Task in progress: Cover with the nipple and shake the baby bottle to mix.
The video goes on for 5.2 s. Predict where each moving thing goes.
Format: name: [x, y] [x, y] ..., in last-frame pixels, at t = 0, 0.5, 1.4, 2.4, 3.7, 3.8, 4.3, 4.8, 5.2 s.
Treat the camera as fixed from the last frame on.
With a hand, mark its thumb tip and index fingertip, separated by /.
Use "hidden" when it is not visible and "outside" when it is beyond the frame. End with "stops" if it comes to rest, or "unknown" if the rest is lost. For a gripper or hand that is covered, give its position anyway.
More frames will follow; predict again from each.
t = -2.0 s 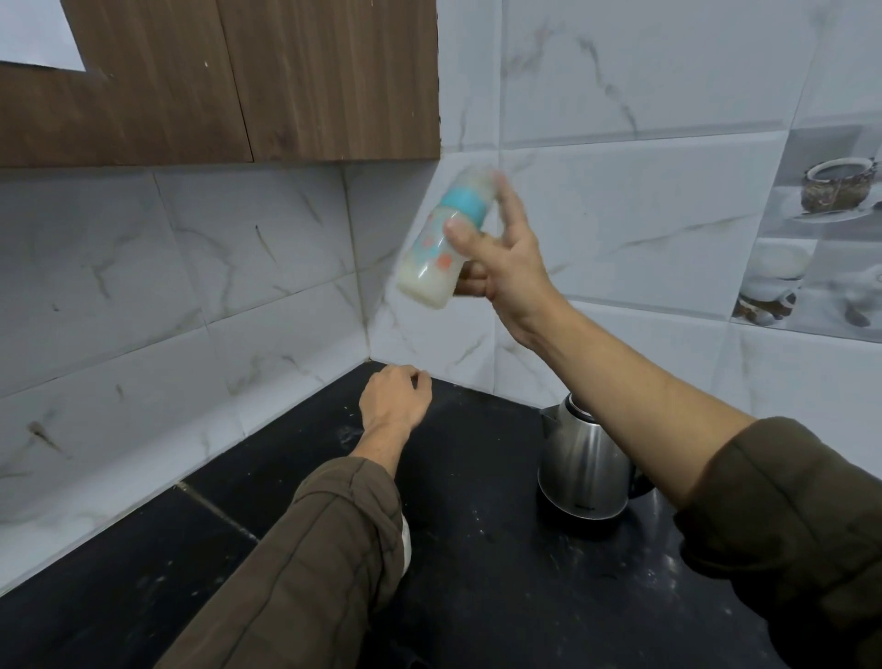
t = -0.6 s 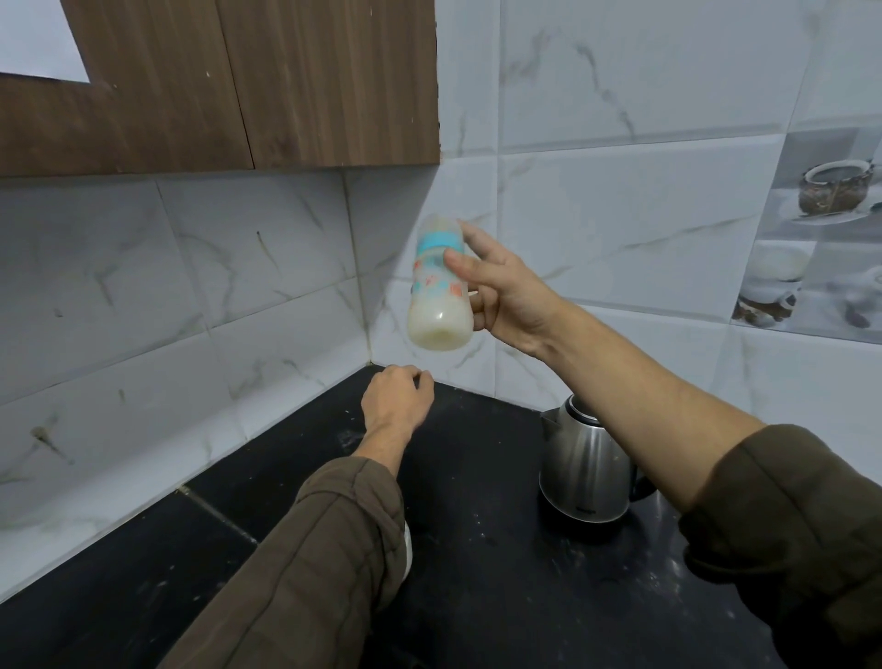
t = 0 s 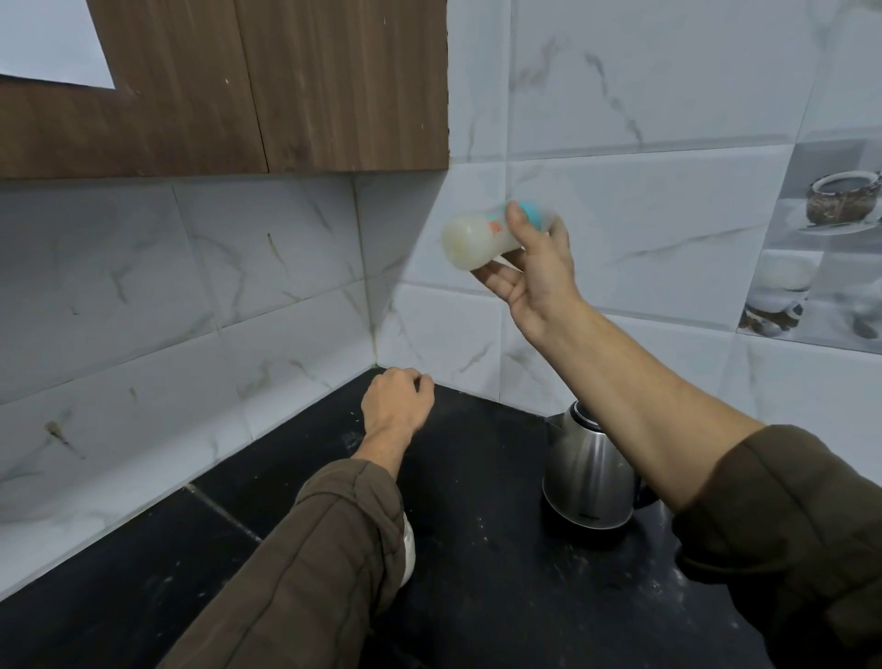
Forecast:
baby bottle with blue collar: [496, 233] [460, 234] [428, 278] [464, 242] [450, 281] [436, 308] [440, 288] [489, 241] [495, 234]
right hand: [496, 213]/[516, 211] [449, 236]/[492, 190] [429, 268]/[451, 211] [470, 228]/[507, 197] [447, 262]/[447, 276] [434, 275]/[431, 286] [454, 249]/[455, 255] [491, 219]/[530, 212] [493, 213]/[541, 201]

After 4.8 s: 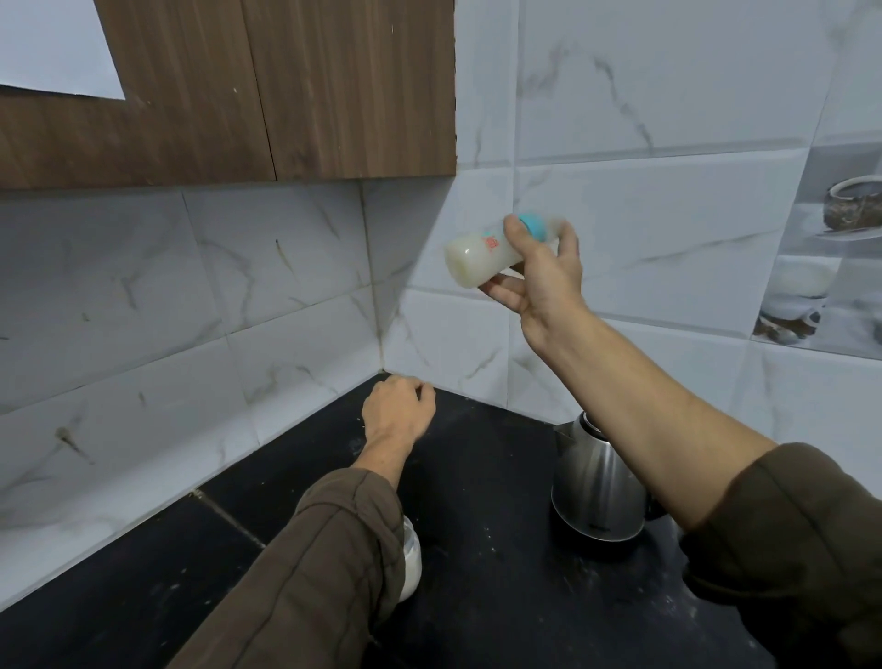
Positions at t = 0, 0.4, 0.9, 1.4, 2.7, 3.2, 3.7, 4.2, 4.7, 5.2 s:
baby bottle with blue collar: [498, 248] [503, 240] [483, 242] [446, 279] [443, 261] [487, 228] [446, 269] [459, 256] [491, 223] [444, 270]
right hand: [499, 226]/[539, 218] [501, 220]/[550, 208] [469, 233]/[506, 199] [442, 262]/[464, 210] [463, 228]/[488, 202] [495, 203]/[517, 197] [454, 246]/[480, 206] [468, 234]/[499, 210] [490, 206]/[520, 194] [453, 249]/[468, 211]

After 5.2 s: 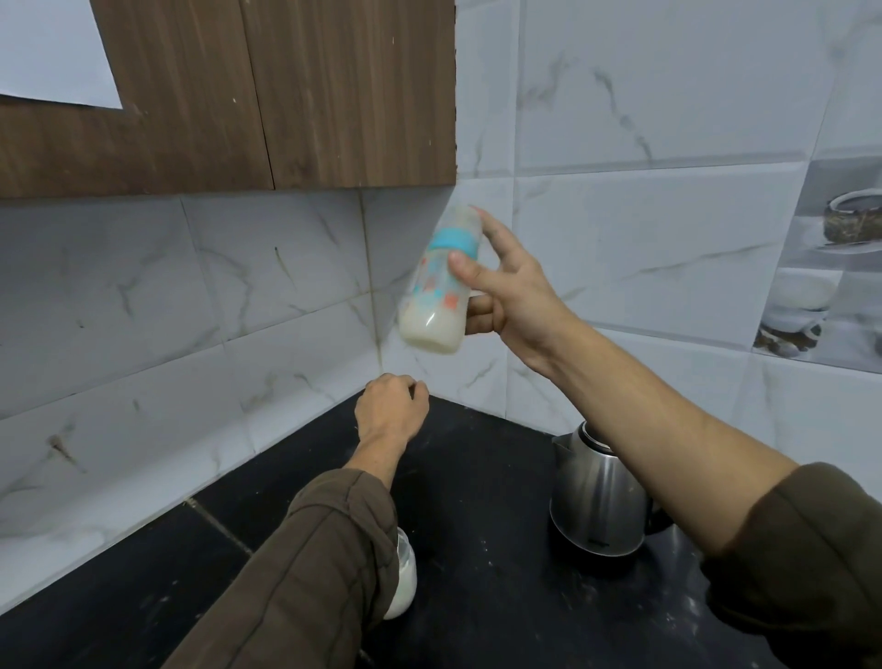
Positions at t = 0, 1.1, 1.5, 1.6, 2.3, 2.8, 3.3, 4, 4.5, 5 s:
baby bottle with blue collar: [441, 281] [491, 241] [475, 246] [434, 283] [480, 239] [438, 307] [436, 292] [436, 303] [446, 273] [439, 306]
right hand: [450, 261]/[466, 222] [493, 222]/[504, 220] [479, 226]/[488, 222] [444, 259]/[458, 229] [484, 224]/[479, 240] [434, 263]/[423, 280] [450, 253]/[446, 273] [428, 263]/[422, 282] [452, 250]/[451, 272] [430, 272]/[426, 293]

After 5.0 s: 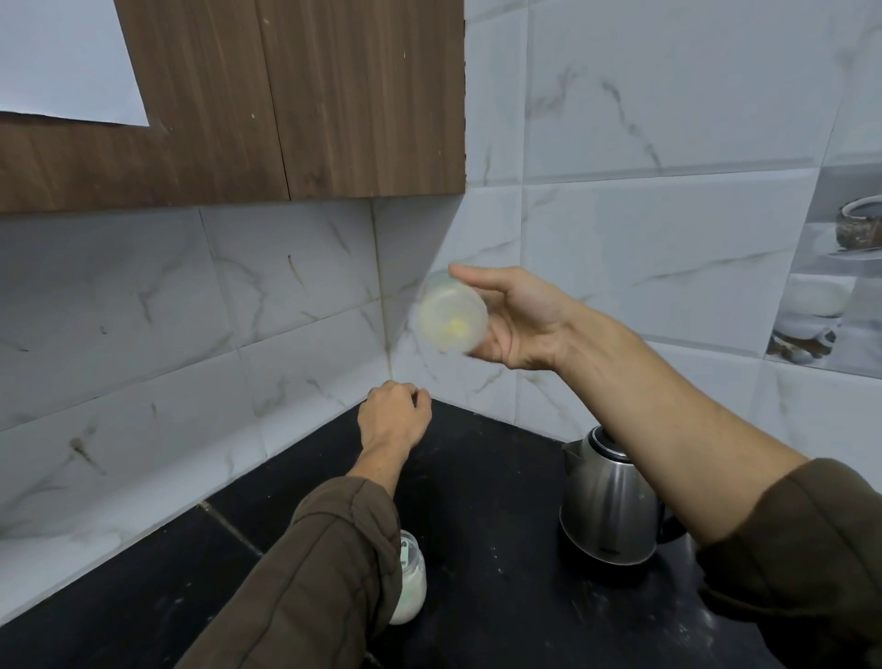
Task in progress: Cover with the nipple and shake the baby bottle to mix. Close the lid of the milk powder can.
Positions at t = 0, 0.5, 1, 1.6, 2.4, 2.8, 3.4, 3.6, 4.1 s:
baby bottle with blue collar: [449, 313] [441, 309] [472, 221] [426, 296] [466, 324] [501, 444] [510, 544] [507, 553] [502, 556]
left hand: [419, 387]/[417, 405] [418, 385]/[417, 405] [416, 384]/[416, 402] [415, 386]/[414, 407] [420, 390]/[419, 402] [477, 461]/[475, 432] [489, 562]/[490, 551] [486, 568]/[488, 560] [459, 533]/[471, 521]
right hand: [441, 280]/[437, 300] [453, 261]/[448, 265] [482, 203]/[528, 171] [427, 280]/[447, 216] [459, 318]/[483, 255] [483, 449]/[504, 422] [494, 559]/[512, 519] [497, 573]/[507, 527] [485, 550]/[509, 491]

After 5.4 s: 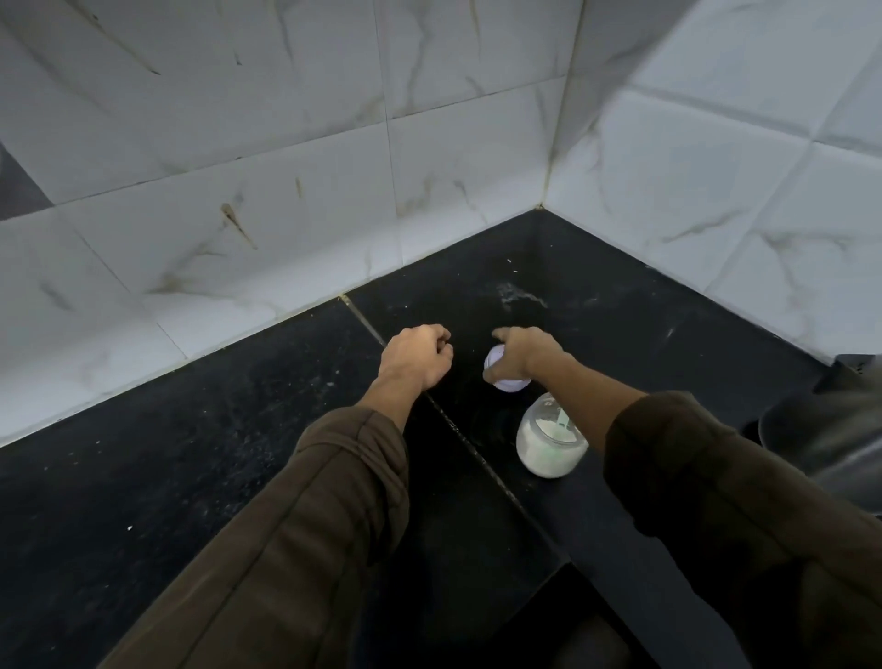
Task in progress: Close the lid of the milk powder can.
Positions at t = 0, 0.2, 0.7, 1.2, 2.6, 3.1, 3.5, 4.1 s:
round lavender lid: [503, 368] [524, 337] [569, 385] [562, 420] [553, 416] stops
left hand: [447, 347]/[446, 335] [489, 360]/[491, 347] [544, 447]/[538, 399] [552, 473]/[522, 408] [563, 470]/[532, 418] [563, 469]/[530, 414] [564, 470]/[530, 419] [567, 470]/[529, 431]
right hand: [488, 378]/[498, 337] [505, 349]/[531, 316] [541, 388]/[590, 388] [545, 443]/[568, 396] [531, 428]/[569, 400] [542, 410]/[589, 409] [534, 428]/[583, 411] [540, 432]/[571, 419]

